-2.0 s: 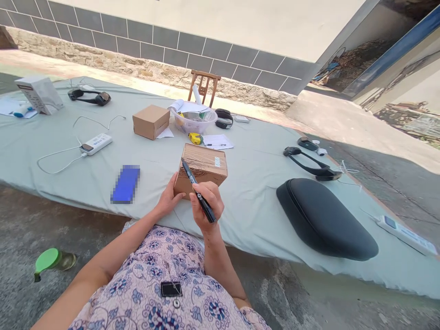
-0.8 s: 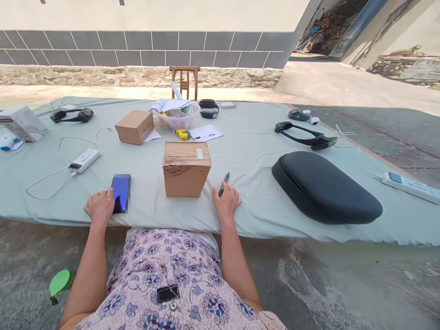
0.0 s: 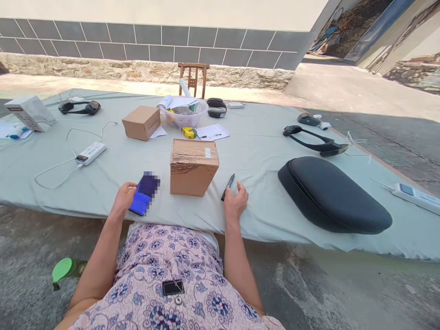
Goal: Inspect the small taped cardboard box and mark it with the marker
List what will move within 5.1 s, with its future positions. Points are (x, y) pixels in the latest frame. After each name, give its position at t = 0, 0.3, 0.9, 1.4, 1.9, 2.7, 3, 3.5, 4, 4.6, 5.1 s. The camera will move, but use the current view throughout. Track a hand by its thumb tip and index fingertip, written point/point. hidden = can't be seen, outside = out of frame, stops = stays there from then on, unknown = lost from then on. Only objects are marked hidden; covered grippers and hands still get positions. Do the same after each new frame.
taped cardboard box with scribbles: (193, 167) (193, 167) (193, 167) (193, 167) (193, 167) (192, 167) (187, 168) (176, 175) (181, 174) (182, 164) (187, 169)
smartphone with blue screen: (144, 194) (140, 182) (175, 179) (166, 178) (140, 182) (129, 189) stops
left hand: (139, 188)/(137, 187) (130, 181)/(127, 179) (165, 180)/(162, 178) (155, 181)/(152, 178) (131, 182)/(129, 180) (179, 174)/(170, 151) (173, 167)/(170, 155) (149, 173)/(146, 165) (179, 176)/(162, 162) (190, 187)/(190, 174) (186, 187)/(192, 179)
right hand: (230, 189)/(237, 183) (240, 190)/(242, 186) (182, 218)/(183, 195) (189, 207)/(188, 195) (212, 193)/(212, 190) (202, 197)/(211, 183) (209, 194)/(218, 181) (191, 185)/(196, 177) (192, 177)/(200, 178) (192, 193)/(188, 176) (205, 184)/(204, 180)

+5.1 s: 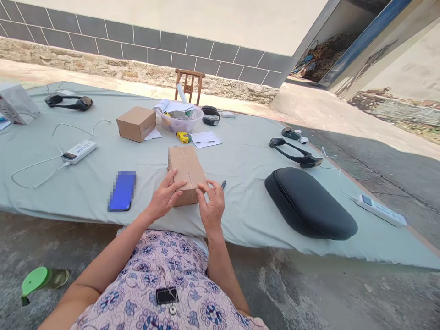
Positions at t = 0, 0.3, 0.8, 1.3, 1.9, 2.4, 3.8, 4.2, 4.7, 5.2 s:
taped cardboard box with scribbles: (186, 174) (185, 173) (182, 173) (183, 176) (188, 181) (179, 174) (185, 173) (184, 178) (182, 177) (185, 184)
left hand: (180, 192)/(186, 183) (166, 183)/(173, 174) (180, 195)/(170, 175) (177, 200)/(171, 179) (173, 202)/(170, 182) (171, 193)/(169, 177) (171, 195)/(166, 191) (181, 198)/(164, 185) (177, 196)/(163, 183) (174, 200)/(168, 182)
right hand: (199, 189)/(198, 185) (197, 196)/(189, 190) (181, 195)/(178, 191) (197, 182)/(204, 173) (222, 174)/(221, 178) (188, 187)/(196, 172) (199, 197)/(203, 196) (188, 198)/(202, 193) (198, 199)/(199, 193) (205, 205)/(209, 194)

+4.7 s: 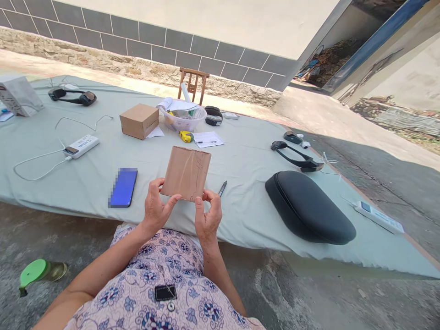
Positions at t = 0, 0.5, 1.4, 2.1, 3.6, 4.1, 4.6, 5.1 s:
taped cardboard box with scribbles: (186, 174) (189, 181) (189, 171) (188, 176) (176, 179) (173, 181) (177, 182) (182, 184)
left hand: (179, 194)/(165, 181) (176, 197)/(170, 180) (170, 194)/(172, 193) (164, 185)/(167, 182) (157, 178)/(140, 166) (167, 185)/(146, 170) (164, 185)/(149, 168) (168, 194)/(160, 166)
right hand: (200, 198)/(201, 192) (206, 203)/(210, 193) (197, 196)/(196, 196) (178, 205)/(177, 214) (188, 198)/(190, 195) (180, 204)/(178, 201) (205, 192)/(203, 191) (200, 201)/(201, 208)

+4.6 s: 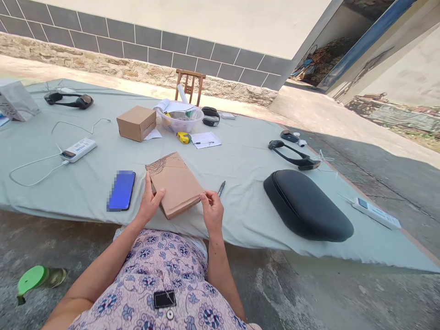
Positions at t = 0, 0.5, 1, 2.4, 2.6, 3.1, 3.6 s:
taped cardboard box with scribbles: (175, 184) (181, 186) (188, 183) stops
left hand: (163, 188)/(147, 171) (167, 196)/(158, 168) (164, 198)/(161, 175) (180, 202)/(163, 184) (185, 204)/(166, 176) (190, 215)/(172, 175) (180, 208)/(184, 191)
right hand: (203, 193)/(202, 192) (199, 203)/(200, 209) (205, 194)/(216, 178) (196, 209)/(209, 188) (199, 206)/(208, 187) (195, 206)/(200, 197) (214, 194)/(218, 187)

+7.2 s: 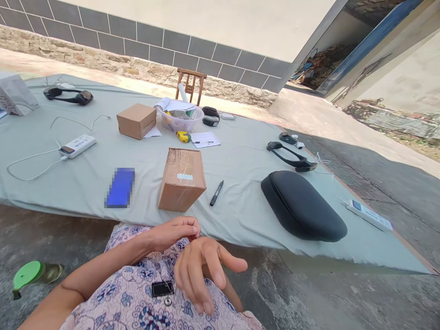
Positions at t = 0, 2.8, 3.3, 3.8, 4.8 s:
black marker pen: (217, 192) (217, 192) (217, 192) (217, 192) (228, 188)
left hand: (203, 235)/(195, 240) (200, 239)/(197, 239) (194, 237)/(192, 236) (192, 233)/(187, 236) (167, 206)/(164, 190)
right hand: (242, 272)/(207, 288) (235, 261)/(201, 280) (240, 260)/(212, 276) (223, 264)/(189, 276) (215, 197)/(217, 186)

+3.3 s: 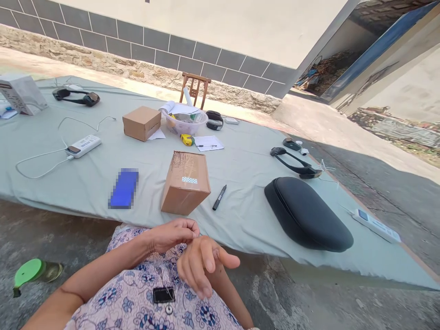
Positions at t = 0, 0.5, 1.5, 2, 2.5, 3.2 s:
taped cardboard box with scribbles: (186, 183) (186, 183) (185, 183) (181, 172) (179, 174) (184, 171)
black marker pen: (219, 197) (219, 197) (231, 193) stops
left hand: (197, 241)/(195, 240) (196, 237)/(190, 240) (169, 209)/(167, 192) (181, 201)/(180, 198) (189, 210)/(183, 219) (187, 183)/(179, 169)
right hand: (244, 267)/(216, 282) (227, 270)/(192, 281) (218, 201)/(220, 190) (198, 196)/(203, 180) (194, 191)/(198, 179) (191, 189)/(199, 179)

